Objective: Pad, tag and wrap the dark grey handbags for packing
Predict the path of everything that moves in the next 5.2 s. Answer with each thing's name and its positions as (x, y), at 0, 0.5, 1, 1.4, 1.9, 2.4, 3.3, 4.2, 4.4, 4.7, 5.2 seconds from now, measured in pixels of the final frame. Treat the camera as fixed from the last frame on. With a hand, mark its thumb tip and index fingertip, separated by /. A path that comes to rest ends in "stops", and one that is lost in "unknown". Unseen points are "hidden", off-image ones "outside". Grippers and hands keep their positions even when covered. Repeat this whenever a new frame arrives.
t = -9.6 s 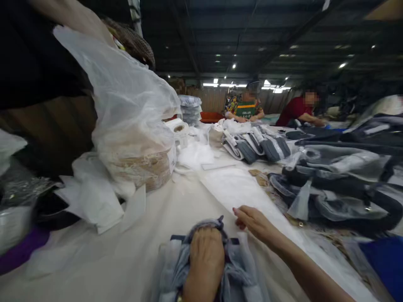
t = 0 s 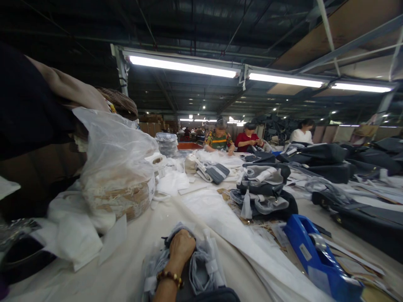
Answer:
dark grey handbag with wrapped straps: (189, 284) outside outside outside outside outside outside outside stops
translucent white wrapping strip: hidden (185, 237) (185, 237) (187, 250) (186, 292) outside (180, 301) outside outside outside (179, 295)
left hand: (195, 234)/(190, 237) (183, 243)/(187, 233) (183, 242)/(174, 224) (183, 265)/(188, 245) (178, 286)/(184, 300) outside outside outside outside outside outside

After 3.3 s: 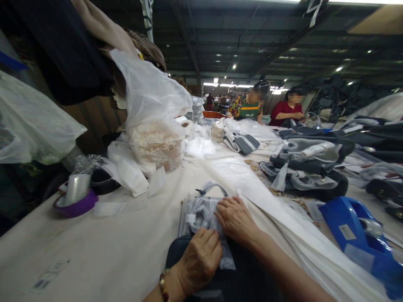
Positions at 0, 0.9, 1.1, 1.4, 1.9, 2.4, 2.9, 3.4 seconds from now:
dark grey handbag with wrapped straps: (215, 247) (220, 260) stops
translucent white wrapping strip: (217, 235) (220, 237) (218, 237) (218, 237) (217, 231) (221, 242) (220, 238) (221, 244)
left hand: (219, 247)/(222, 249) (220, 256)/(220, 260) (219, 266)/(218, 271) (222, 267)/(219, 274) (222, 288)/(233, 286) (217, 270)/(229, 264) (223, 287)/(229, 265) (224, 292)/(229, 268)
right hand: (218, 212)/(216, 214) (239, 246)/(224, 230) (234, 251)/(219, 239) (230, 260)/(217, 251) (231, 261)/(219, 255) outside outside unknown

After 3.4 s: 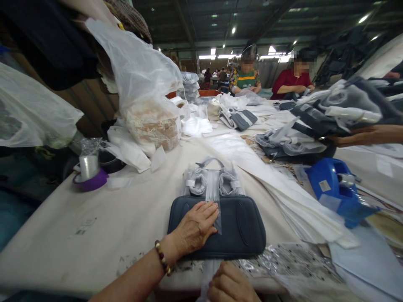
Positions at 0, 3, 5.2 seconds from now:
left hand: (216, 229)/(220, 214) (214, 240)/(223, 229) unknown

